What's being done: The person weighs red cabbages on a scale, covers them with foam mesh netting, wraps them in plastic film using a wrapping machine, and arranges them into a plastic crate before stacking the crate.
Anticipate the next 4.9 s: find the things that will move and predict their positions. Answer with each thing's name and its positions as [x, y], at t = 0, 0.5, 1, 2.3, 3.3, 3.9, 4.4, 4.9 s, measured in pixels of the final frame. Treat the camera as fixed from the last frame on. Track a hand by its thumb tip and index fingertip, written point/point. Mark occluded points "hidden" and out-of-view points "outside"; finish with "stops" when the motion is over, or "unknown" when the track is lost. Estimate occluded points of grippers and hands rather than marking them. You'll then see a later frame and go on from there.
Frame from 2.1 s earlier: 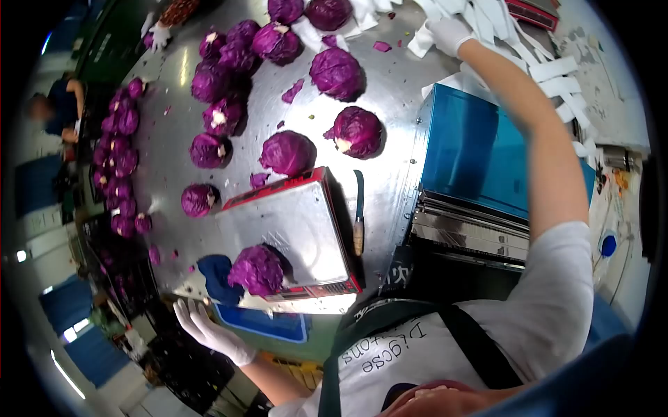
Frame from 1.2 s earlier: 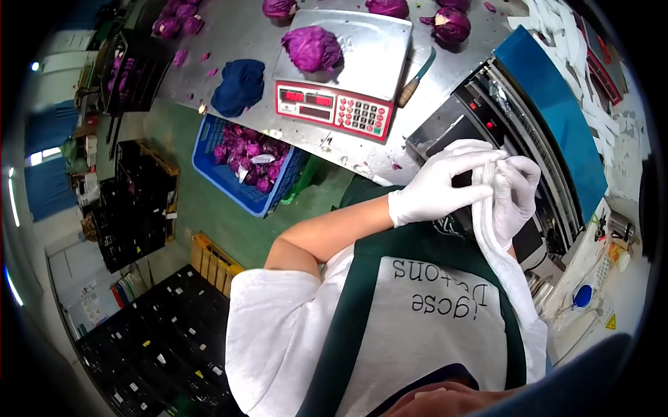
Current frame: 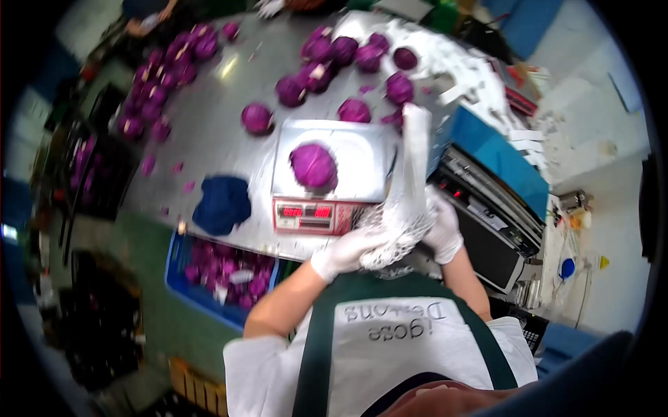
red cabbage: [313, 166] [313, 166] [319, 184] [538, 177] [534, 170] [527, 167] [513, 239] [490, 254]
white foam mesh sleeve: [405, 203] [363, 192] [321, 171] [538, 177] [534, 170] [527, 167] [514, 238] [491, 253]
clear plastic film sheet: hidden hidden hidden hidden [518, 202] [520, 178] [514, 230] [490, 254]
left hand: [384, 237]/[403, 235] [336, 206]/[339, 183] [289, 163]/[299, 157] [543, 164]/[536, 149] [498, 186]/[493, 186] [511, 174]/[520, 144] [524, 210]/[518, 229] [454, 248]/[448, 249]
right hand: [429, 190]/[409, 185] [379, 181]/[384, 172] [338, 154]/[330, 151] [554, 176]/[542, 166] [538, 228]/[535, 228] [523, 188]/[535, 161] [521, 237]/[504, 240] [511, 281]/[504, 279]

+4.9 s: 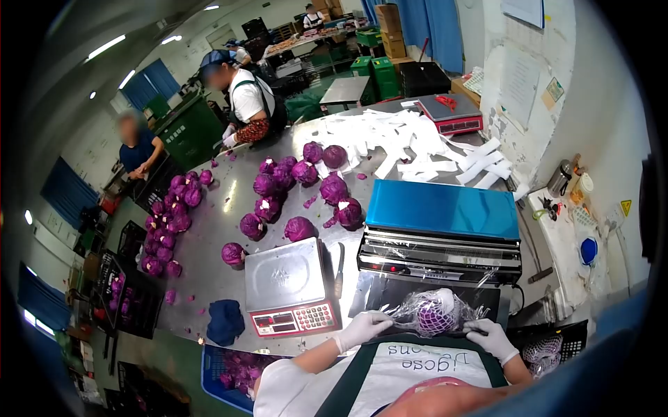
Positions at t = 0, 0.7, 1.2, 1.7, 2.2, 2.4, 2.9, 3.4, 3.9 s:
red cabbage: [434, 314] [426, 334] [406, 374] [322, 354] [270, 285] [266, 292] [266, 292] [275, 285] [317, 309]
white foam mesh sleeve: [435, 312] [426, 334] [406, 374] [322, 354] [270, 285] [266, 292] [266, 292] [275, 285] [317, 309]
clear plastic film sheet: [434, 314] [426, 334] [407, 374] [323, 354] [270, 285] [266, 292] [266, 292] [275, 285] [317, 309]
left hand: [391, 322]/[391, 323] [407, 333]/[404, 339] [407, 357]/[422, 347] [319, 371]/[318, 329] [285, 290]/[260, 270] [271, 291]/[246, 272] [193, 294]/[186, 282] [289, 293]/[261, 268] [305, 309]/[311, 291]
right hand: [473, 330]/[467, 329] [428, 342]/[427, 345] [396, 364]/[391, 362] [345, 335]/[333, 335] [329, 330]/[328, 324] [339, 335]/[335, 331] [332, 338]/[329, 336] [333, 340]/[329, 339] [383, 327]/[369, 318]

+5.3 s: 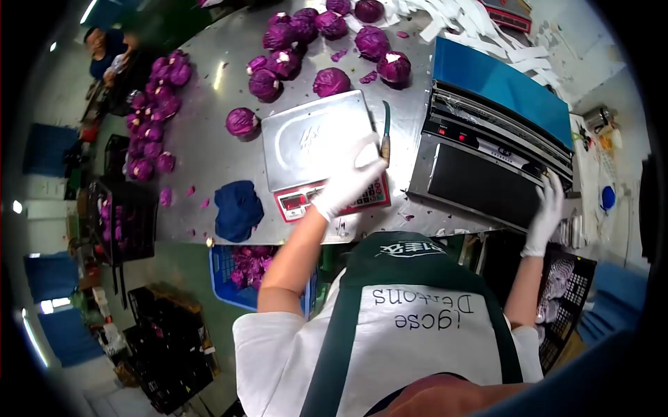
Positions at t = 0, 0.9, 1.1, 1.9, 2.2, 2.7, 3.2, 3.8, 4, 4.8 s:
red cabbage: [331, 82] [304, 73] [306, 101] [317, 151] [317, 151] [317, 151] [317, 151] [317, 151] [317, 151] [328, 134]
red cabbage: [282, 34] [282, 34] [282, 34] [282, 34] [282, 34] [282, 34] [282, 34] [283, 32] [308, 41] [291, 156]
white foam mesh sleeve: hidden hidden [472, 23] [433, 223] [439, 228] [443, 226] [415, 187] [407, 147] [404, 152] [348, 205]
left hand: [380, 163]/[376, 138] [313, 66]/[297, 61] [319, 100]/[296, 76] [390, 192]/[384, 163] [374, 207]/[377, 199] [362, 203]/[361, 200] [248, 64]/[241, 63] [293, 33]/[274, 23] [296, 36]/[297, 33] [288, 166]/[270, 151]
right hand: [550, 190]/[550, 176] [458, 41]/[458, 42] [466, 2]/outside [394, 175]/[391, 169] [407, 173]/[402, 169] [371, 198]/[371, 200] [350, 170]/[353, 174] [340, 152]/[344, 155] [339, 150]/[344, 154] [344, 135]/[347, 121]

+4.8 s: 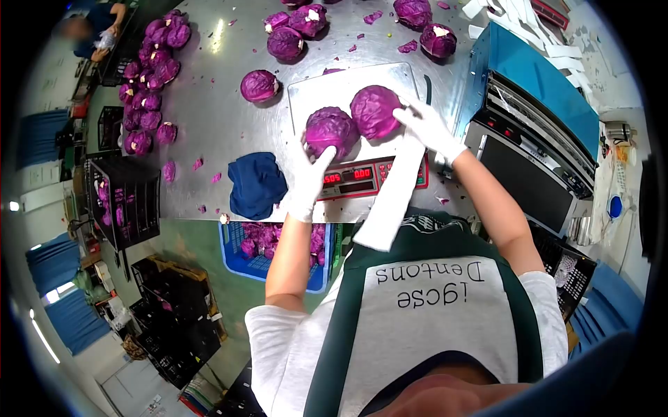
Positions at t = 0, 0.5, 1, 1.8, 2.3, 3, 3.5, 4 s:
white foam mesh sleeve: [395, 193] [424, 161] [429, 162] [495, 195] [476, 249] [461, 215] [426, 174] [358, 115]
left hand: [330, 147]/[304, 126] [338, 137]/[308, 112] [313, 127]/[294, 114] [343, 140]/[305, 120] [440, 198]/[437, 164] [428, 196]/[449, 205] [397, 166]/[416, 157] [305, 105]/[308, 104]
right hand: [396, 116]/[396, 97] [420, 111]/[411, 104] [424, 112]/[412, 113] [433, 161]/[422, 143] [447, 162]/[448, 126] [488, 154]/[472, 153] [453, 163]/[452, 159] [401, 90]/[393, 88]

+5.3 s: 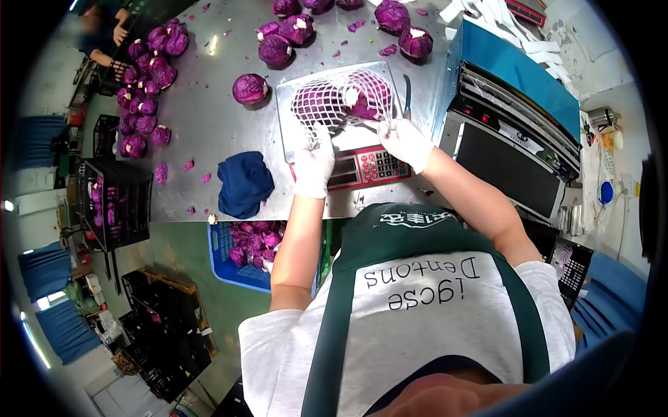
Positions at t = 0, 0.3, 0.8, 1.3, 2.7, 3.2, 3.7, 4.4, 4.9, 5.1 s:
red cabbage: [367, 96] [360, 94] [362, 97] [377, 113] [541, 87] [541, 87] [558, 87] [499, 204] [513, 205] [515, 214]
red cabbage: [317, 106] [310, 105] [317, 103] [330, 93] [538, 57] [538, 57] [555, 61] [510, 171] [524, 173] [530, 177]
white foam mesh sleeve: [342, 101] [336, 98] [339, 99] [354, 102] [536, 73] [536, 73] [552, 78] [501, 189] [514, 190] [517, 196]
clear plastic film sheet: hidden hidden hidden hidden [546, 119] [536, 82] [561, 83] [513, 185] [531, 192] [534, 197]
left hand: [306, 137]/[310, 125] [295, 140]/[310, 137] [331, 111]/[299, 86] [327, 81]/[308, 69] [510, 102]/[514, 105] [518, 45]/[526, 33] [551, 84]/[545, 51] [485, 171]/[490, 200] [485, 175]/[482, 186] [472, 151]/[482, 170]
right hand: [386, 122]/[377, 118] [393, 120]/[385, 124] [377, 61]/[365, 64] [389, 112]/[394, 91] [574, 153]/[571, 153] [560, 69]/[556, 62] [568, 88]/[569, 63] [545, 193]/[524, 209] [569, 212]/[563, 207] [578, 221]/[573, 217]

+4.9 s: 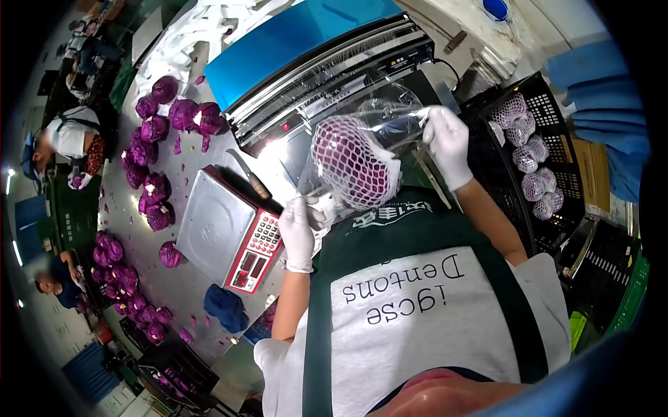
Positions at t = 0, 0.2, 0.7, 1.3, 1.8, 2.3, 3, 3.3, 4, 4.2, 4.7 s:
red cabbage: hidden hidden hidden [495, 136] [495, 136] [495, 136] [522, 184] [527, 222] [527, 222] [527, 222] hidden
white foam mesh sleeve: hidden hidden hidden [495, 136] [495, 136] [495, 136] [522, 184] [527, 222] [527, 222] [527, 222] hidden
clear plastic film sheet: hidden hidden hidden [495, 136] [495, 136] [495, 136] [522, 184] [527, 222] [527, 222] [527, 222] hidden
red cabbage: [364, 178] [366, 191] [383, 203] [400, 225] [361, 247] [495, 169] [538, 260] [543, 251] [512, 167] [502, 142] [496, 125]
red cabbage: [339, 145] [341, 148] [357, 159] [449, 195] [411, 237] [511, 217] [557, 245] [562, 235] [526, 144] [522, 123] [503, 116]
white foam mesh sleeve: [354, 163] [356, 171] [371, 183] [418, 209] [383, 240] [497, 194] [548, 252] [553, 242] [516, 156] [508, 133] [499, 121]
clear plastic film sheet: [360, 156] [358, 166] [368, 175] [433, 212] [393, 244] [511, 194] [552, 250] [558, 240] [524, 154] [516, 132] [501, 121]
left hand: [300, 199]/[315, 202] [258, 212]/[278, 216] [346, 180]/[359, 180] [395, 165]/[411, 178] [397, 236]/[387, 232] [525, 141]/[513, 121] [533, 182]/[527, 187] [531, 215]/[525, 207] [503, 101]/[486, 111] [522, 103]/[507, 104] [461, 152]/[445, 134]
right hand: [433, 112]/[421, 116] [462, 100]/[450, 105] [426, 162]/[428, 169] [501, 262]/[491, 258] [375, 212]/[374, 211] [528, 170]/[506, 166] [561, 257]/[560, 237] [568, 246]/[558, 221] [539, 153]/[523, 144] [531, 133]/[516, 127] [493, 129]/[492, 126]

